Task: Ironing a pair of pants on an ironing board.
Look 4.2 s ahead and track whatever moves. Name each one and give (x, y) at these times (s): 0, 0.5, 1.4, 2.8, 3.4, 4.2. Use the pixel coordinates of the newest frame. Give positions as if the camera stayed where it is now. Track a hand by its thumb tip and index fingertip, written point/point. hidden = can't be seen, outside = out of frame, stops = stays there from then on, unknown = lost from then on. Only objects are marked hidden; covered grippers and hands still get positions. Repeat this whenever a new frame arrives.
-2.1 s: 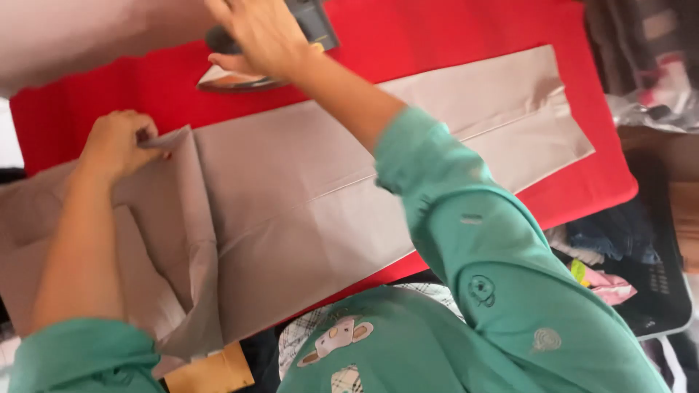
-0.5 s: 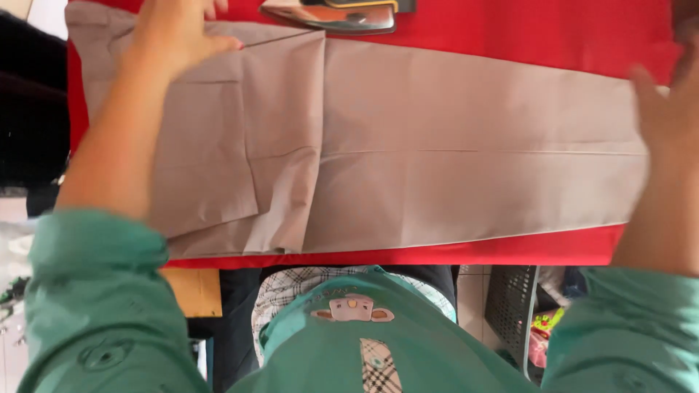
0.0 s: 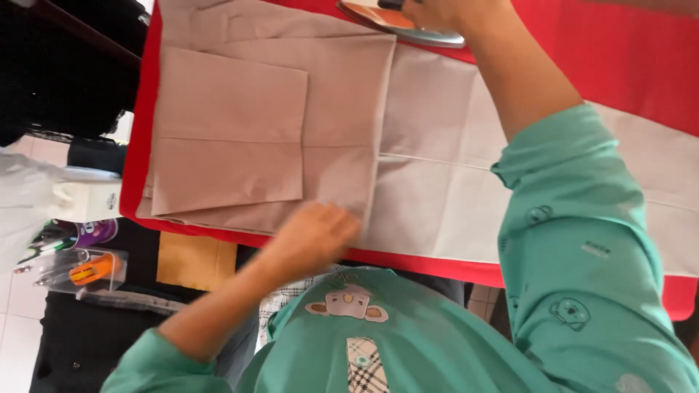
gray and orange clothes iron: (413, 20) (409, 53) (403, 108) (348, 64) (351, 50) (309, 12)
beige pants: (410, 158) (410, 158) (388, 156) (392, 159) (395, 153) (383, 138)
left hand: (339, 247)/(352, 228) (381, 163)/(381, 151) (260, 95)/(255, 86) outside outside outside

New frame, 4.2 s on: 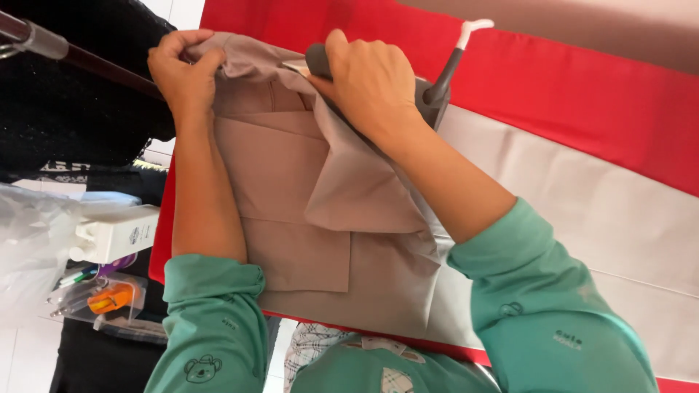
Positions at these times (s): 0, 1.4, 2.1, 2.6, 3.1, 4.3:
gray and orange clothes iron: (366, 90) (331, 58) (334, 61) (331, 54) (477, 149) (414, 132)
beige pants: (437, 224) (434, 220) (433, 219) (424, 223) (458, 240) (460, 241)
left hand: (220, 53)/(209, 34) (220, 37)/(206, 43) (225, 38)/(209, 41) (225, 39)/(210, 44) (230, 46)/(219, 51) (219, 42)/(216, 53)
right hand: (309, 73)/(349, 63) (278, 50)/(315, 28) (280, 57)/(314, 32) (276, 41)/(306, 18) (437, 131)/(485, 117) (365, 119)/(399, 96)

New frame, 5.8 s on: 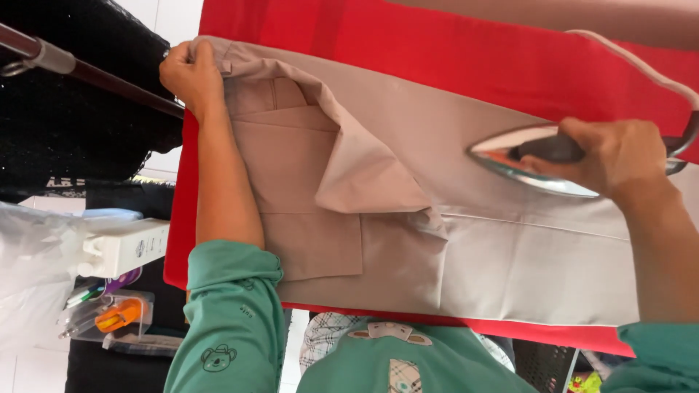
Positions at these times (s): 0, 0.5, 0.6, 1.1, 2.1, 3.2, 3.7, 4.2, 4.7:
gray and orange clothes iron: (562, 162) (376, 70) (348, 55) (335, 54) (511, 179) (518, 168) (499, 193) (404, 211) (380, 220)
beige pants: (459, 215) (451, 211) (443, 212) (434, 210) (460, 198) (456, 189) (445, 184) (434, 172) (423, 169)
left hand: (200, 43)/(202, 49) (195, 42)/(197, 49) (194, 41)/(195, 47) (194, 43)/(191, 49) (332, 151)/(312, 106) (461, 257)/(421, 252) (341, 171)/(355, 166) (349, 148)/(345, 148) (265, 202)/(277, 195)
right hand: (526, 159)/(576, 143) (327, 59)/(365, 34) (292, 38)/(327, 15) (275, 43)/(313, 20) (474, 168)/(507, 153) (479, 156)/(511, 142) (458, 192)/(492, 173) (366, 212)/(397, 188) (342, 219)/(372, 196)

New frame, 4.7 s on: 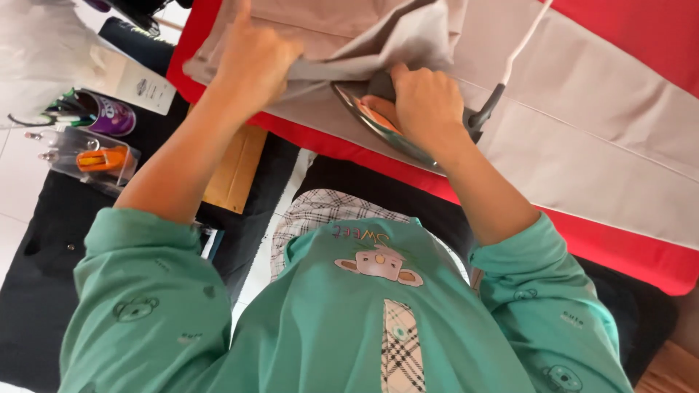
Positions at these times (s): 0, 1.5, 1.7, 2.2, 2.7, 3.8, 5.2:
gray and orange clothes iron: (404, 118) (348, 115) (336, 120) (385, 135) (326, 122) (339, 117) (358, 107)
beige pants: (470, 71) (469, 77) (466, 79) (476, 78) (434, 76) (443, 75) (468, 74)
left hand: (276, 63)/(292, 58) (235, 30)/(194, 28) (235, 29)/(188, 22) (203, 54)/(192, 46) (201, 49)/(193, 59) (203, 45)/(196, 54) (208, 27)/(202, 16)
right hand: (362, 105)/(403, 87) (315, 115)/(341, 88) (303, 124)/(330, 97) (355, 131)/(386, 107) (281, 112)/(322, 97) (287, 110)/(329, 95) (290, 99)/(337, 88)

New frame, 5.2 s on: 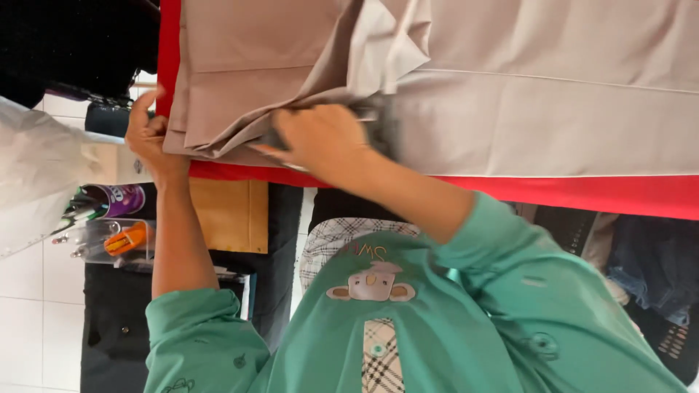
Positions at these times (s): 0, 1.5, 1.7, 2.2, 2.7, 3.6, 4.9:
gray and orange clothes iron: (325, 136) (308, 165) (373, 152) (517, 105) (354, 163) (499, 158) (535, 27)
beige pants: (426, 71) (417, 73) (442, 73) (449, 71) (448, 73) (467, 72) (457, 77)
left hand: (178, 107)/(170, 99) (187, 117)/(188, 101) (188, 115)/(189, 100) (187, 115)/(187, 101) (183, 110)/(187, 95) (175, 123)/(162, 107) (161, 147)/(147, 143)
right hand: (260, 149)/(301, 126) (255, 197)/(276, 165) (319, 168)/(363, 145) (482, 108)/(526, 85) (297, 184)/(328, 158) (438, 170)/(479, 155) (480, 22)/outside

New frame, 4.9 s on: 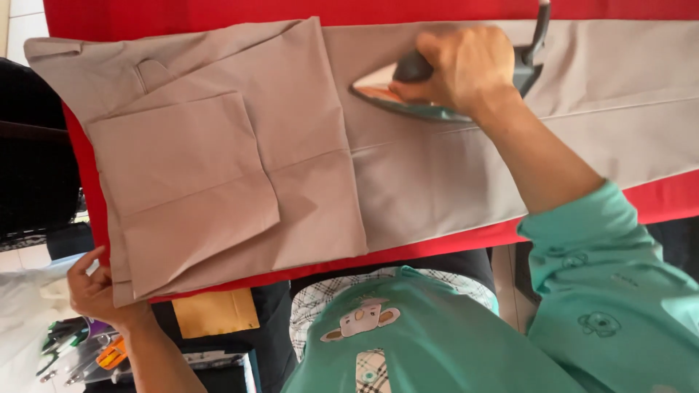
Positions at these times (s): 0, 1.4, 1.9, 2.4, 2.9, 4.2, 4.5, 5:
gray and orange clothes iron: (442, 85) (458, 204) (435, 119) (416, 34) (434, 166) (497, 21) (489, 63) (469, 184)
beige pants: (382, 144) (380, 131) (379, 138) (377, 135) (401, 128) stops
left hand: (119, 255)/(105, 255) (121, 229)/(115, 227) (123, 236)/(117, 233) (122, 233)/(116, 233) (95, 202)/(93, 198) (391, 132)/(376, 88) (386, 129)/(375, 86) (394, 109)/(382, 77)
right hand: (394, 89)/(433, 60) (408, 227)/(438, 203) (384, 116)/(424, 98) (382, 36)/(401, 16) (401, 191)/(416, 160) (453, 23)/outside (454, 77)/(459, 55) (424, 204)/(446, 181)

